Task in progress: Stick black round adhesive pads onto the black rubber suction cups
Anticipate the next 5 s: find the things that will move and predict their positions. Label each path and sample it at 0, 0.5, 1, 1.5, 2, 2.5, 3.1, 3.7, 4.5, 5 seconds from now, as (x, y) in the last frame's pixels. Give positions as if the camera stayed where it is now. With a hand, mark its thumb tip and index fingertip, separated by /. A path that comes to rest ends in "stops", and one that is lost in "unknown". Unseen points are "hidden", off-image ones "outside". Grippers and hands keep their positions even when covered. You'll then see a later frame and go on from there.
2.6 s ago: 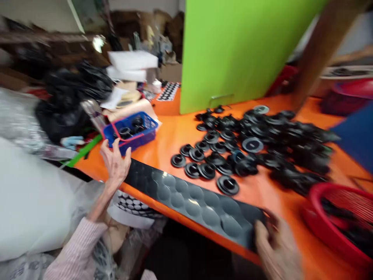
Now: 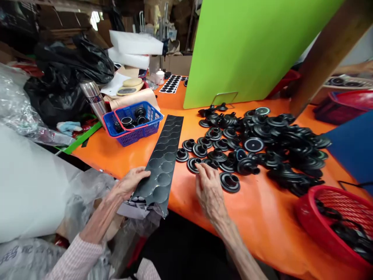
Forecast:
long black sheet of round adhesive pads: (162, 159) (165, 154) (165, 153) (166, 149) stops
black rubber suction cup: (182, 155) (182, 155) (182, 155) (182, 155) (182, 155) (183, 166) (186, 190) (187, 191) (182, 191) (176, 185)
black round adhesive pad: hidden (149, 190) (154, 194) (170, 189) (199, 188) (209, 198) (191, 194) (189, 192) (184, 191) (177, 185)
left hand: (154, 171)/(153, 171) (146, 196)/(148, 194) (148, 199)/(149, 200) (146, 194)/(142, 195) (183, 163)/(183, 159) (186, 155)/(186, 158) (189, 194)/(191, 179) (189, 198)/(195, 182) (187, 190)/(187, 181) (176, 179)/(180, 174)
right hand: (198, 174)/(192, 169) (169, 200)/(169, 196) (152, 198)/(152, 193) (174, 196)/(167, 194) (206, 187)/(203, 191) (217, 203)/(216, 194) (204, 194)/(199, 198) (200, 193)/(196, 197) (194, 195)/(189, 197) (182, 181)/(182, 188)

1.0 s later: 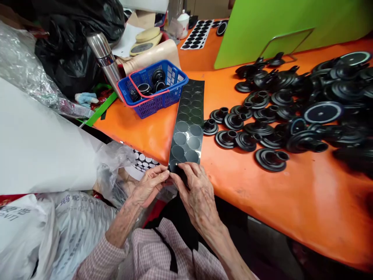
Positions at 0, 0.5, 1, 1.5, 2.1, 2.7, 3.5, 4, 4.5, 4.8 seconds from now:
black rubber suction cup: (210, 128) (210, 128) (210, 128) (213, 139) (215, 166) (216, 167) (209, 166) (204, 161) hidden hidden
black round adhesive pad: (177, 168) (197, 164) (237, 164) (250, 176) (225, 170) (221, 169) (214, 166) (206, 160) hidden hidden
left hand: (171, 172)/(172, 173) (168, 167)/(164, 168) (214, 135)/(213, 131) (221, 125)/(218, 130) (223, 171)/(225, 154) (223, 174)/(230, 158) (219, 166)/(217, 157) (208, 152)/(210, 148) (166, 126)/(160, 125) (177, 165)/(172, 164)
right hand: (175, 172)/(174, 166) (203, 171)/(193, 169) (250, 164)/(240, 168) (263, 182)/(259, 172) (243, 172)/(234, 176) (237, 170)/(229, 174) (227, 171)/(220, 173) (215, 155)/(212, 164) (198, 111)/(196, 117) (192, 176)/(194, 167)

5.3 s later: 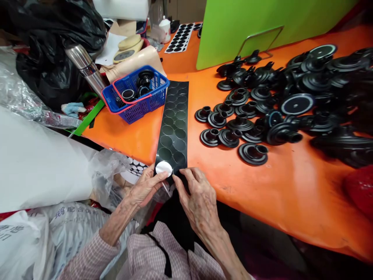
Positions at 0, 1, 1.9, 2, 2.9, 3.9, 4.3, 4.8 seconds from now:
black rubber suction cup: (210, 138) (212, 136) (203, 159) (204, 161) (203, 162) (186, 146) (185, 148) (191, 153)
black round adhesive pad: (180, 173) (241, 170) (219, 165) (214, 162) (209, 162) (186, 144) (184, 147) (201, 154)
left hand: (172, 172)/(169, 165) (219, 139)/(224, 127) (209, 165)/(214, 150) (209, 168)/(216, 150) (207, 168)/(215, 154) (183, 141)/(191, 134) (180, 143)/(187, 136) (184, 146)/(194, 141)
right hand: (176, 175)/(175, 174) (249, 174)/(241, 176) (229, 162)/(222, 169) (226, 161)/(219, 168) (219, 162)/(215, 168) (199, 152)/(201, 139) (192, 156)/(193, 142) (213, 152)/(209, 156)

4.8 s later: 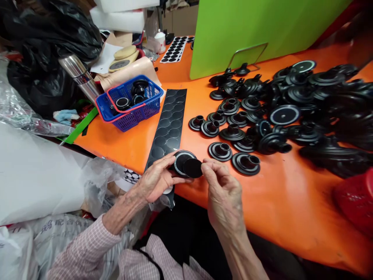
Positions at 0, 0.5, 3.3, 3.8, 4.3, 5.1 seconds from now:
long black sheet of round adhesive pads: (169, 131) (169, 131) (169, 131) (169, 131) (169, 131) (164, 141)
plastic-wrapped pack of black sheets: hidden hidden (56, 176) (43, 195) (30, 208) (21, 220)
left hand: (177, 157)/(187, 151) (185, 161)/(194, 156) (54, 210)/(70, 201) (71, 195)/(63, 196) (61, 188)/(65, 190) (150, 181)/(153, 179)

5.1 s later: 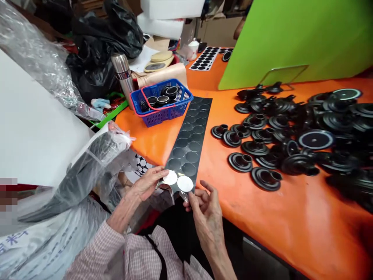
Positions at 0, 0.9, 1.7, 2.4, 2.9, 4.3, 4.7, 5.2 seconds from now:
long black sheet of round adhesive pads: (189, 140) (191, 137) (209, 137) (209, 137) (209, 137) (209, 137) (209, 137) (200, 143)
black rubber suction cup: (240, 162) (240, 162) (240, 162) (222, 167) (225, 175) (216, 177) (187, 103) hidden
black round adhesive pad: (174, 164) (190, 162) (270, 193) (259, 189) (239, 178) (227, 175) (193, 98) hidden
left hand: (175, 172)/(175, 172) (174, 172)/(174, 176) (242, 161)/(244, 154) (237, 170)/(236, 161) (238, 183)/(244, 167) (232, 172)/(229, 164) (197, 92)/(191, 87) (198, 170)/(187, 165)
right hand: (190, 190)/(196, 182) (194, 169)/(187, 169) (280, 199)/(270, 201) (273, 191)/(264, 195) (253, 179)/(242, 181) (236, 177)/(236, 176) (210, 86)/(210, 97) (210, 191)/(213, 181)

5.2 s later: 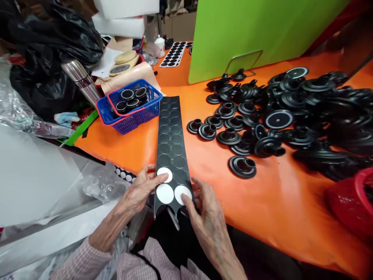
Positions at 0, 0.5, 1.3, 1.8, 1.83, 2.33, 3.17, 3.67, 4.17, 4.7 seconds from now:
long black sheet of round adhesive pads: (172, 146) (174, 142) (176, 140) stops
black rubber suction cup: (242, 166) (242, 166) (242, 166) (240, 165) (235, 165) (215, 175) (211, 176) (207, 175) (196, 166) (125, 96)
black round adhesive pad: (181, 177) (191, 179) (253, 182) (283, 207) (280, 204) (231, 182) (214, 177) (209, 176) (196, 166) (125, 95)
left hand: (171, 176)/(163, 172) (184, 180)/(180, 176) (235, 170)/(226, 165) (249, 155)/(243, 154) (244, 154)/(239, 155) (222, 182)/(227, 166) (217, 182)/(222, 169) (215, 176)/(217, 166) (196, 159)/(198, 154) (162, 155)/(155, 150)
right hand: (188, 195)/(190, 184) (186, 182)/(184, 177) (252, 188)/(244, 192) (288, 210)/(291, 200) (284, 208)/(288, 199) (243, 183)/(233, 189) (228, 180)/(221, 185) (222, 179)/(219, 183) (200, 163)/(208, 173) (178, 150)/(179, 146)

